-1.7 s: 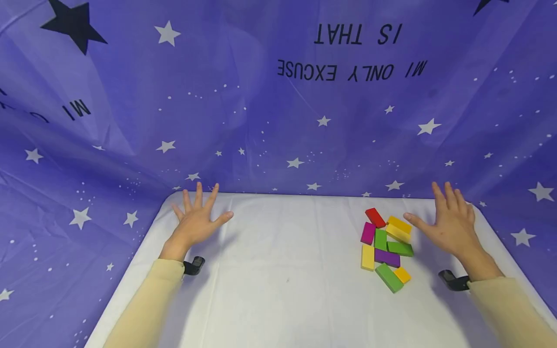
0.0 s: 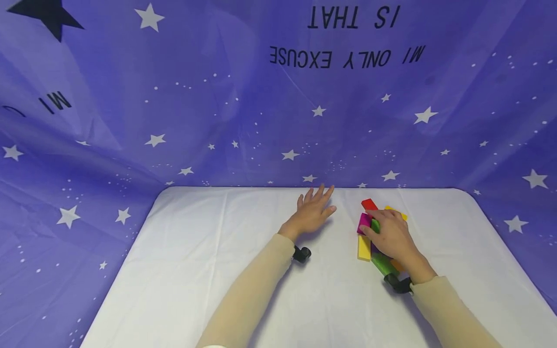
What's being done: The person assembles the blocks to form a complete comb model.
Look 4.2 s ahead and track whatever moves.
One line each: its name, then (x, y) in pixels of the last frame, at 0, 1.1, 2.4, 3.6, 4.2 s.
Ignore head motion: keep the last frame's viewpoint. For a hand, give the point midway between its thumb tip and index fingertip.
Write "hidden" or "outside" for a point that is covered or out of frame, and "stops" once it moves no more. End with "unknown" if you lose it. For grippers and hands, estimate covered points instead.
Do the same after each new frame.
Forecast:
magenta block: (364, 223) (364, 223) (347, 223) (300, 219) (287, 219)
red block: (370, 207) (370, 207) (369, 207) (360, 204) (340, 201)
left hand: (333, 196) (364, 221) (348, 222) (298, 219) (284, 221)
right hand: (365, 221) (369, 222) (370, 207) (358, 204) (339, 200)

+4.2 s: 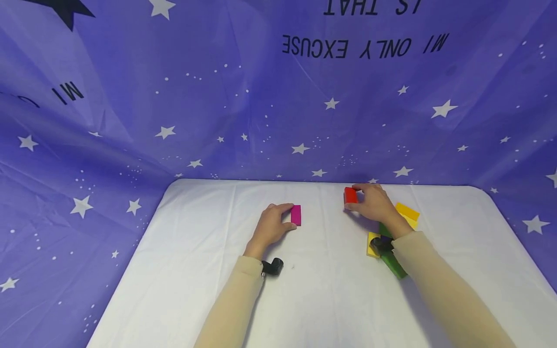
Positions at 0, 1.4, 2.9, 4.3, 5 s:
red block: (350, 197) (305, 188) (299, 193) stops
left hand: (293, 216) (297, 211) (297, 211) (292, 206) (293, 197)
right hand: (349, 196) (302, 188) (299, 190) (307, 185) (364, 203)

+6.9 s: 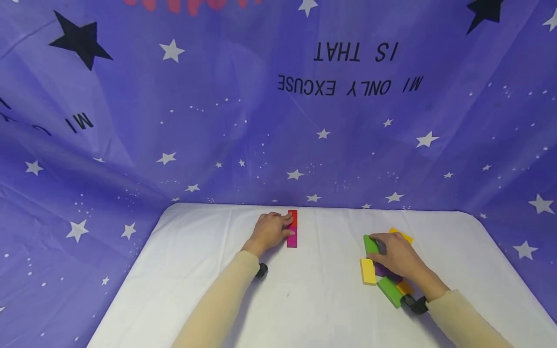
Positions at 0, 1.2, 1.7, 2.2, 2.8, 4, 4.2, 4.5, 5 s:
green block: (371, 246) (367, 241) (341, 251) (315, 256) (299, 259) (294, 260) stops
right hand: (369, 249) (365, 242) (340, 253) (313, 258) (297, 260) (291, 264) (291, 263) stops

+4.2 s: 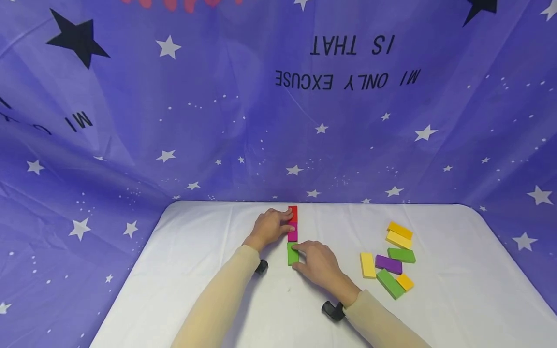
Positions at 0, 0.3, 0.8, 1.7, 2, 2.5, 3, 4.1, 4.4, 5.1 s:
right hand: (291, 258) (290, 257) (291, 255) (327, 248) (355, 252) (391, 261) (410, 273) (405, 282) (408, 283) (403, 277)

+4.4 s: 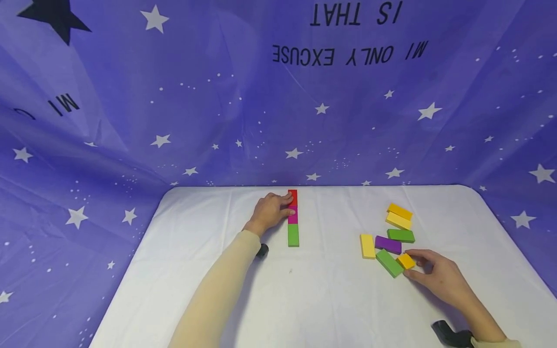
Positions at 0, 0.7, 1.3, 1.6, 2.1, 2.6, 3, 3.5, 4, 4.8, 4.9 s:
small orange cube: (406, 261) (404, 256) (361, 257) (344, 256) (324, 253) (304, 252) (299, 252) (293, 253) stops
right hand: (407, 265) (403, 259) (360, 260) (344, 260) (323, 256) (302, 255) (298, 256) stops

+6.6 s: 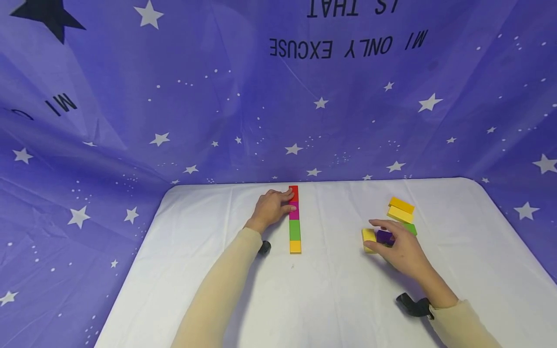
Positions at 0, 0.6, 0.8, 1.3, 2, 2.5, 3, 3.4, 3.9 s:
pale yellow block: (369, 240) (369, 240) (369, 240) (369, 239) (363, 238) (347, 243) (329, 250) (320, 256) (311, 259)
right hand: (367, 234) (370, 239) (369, 240) (366, 241) (361, 239) (345, 245) (326, 253) (316, 258) (308, 261)

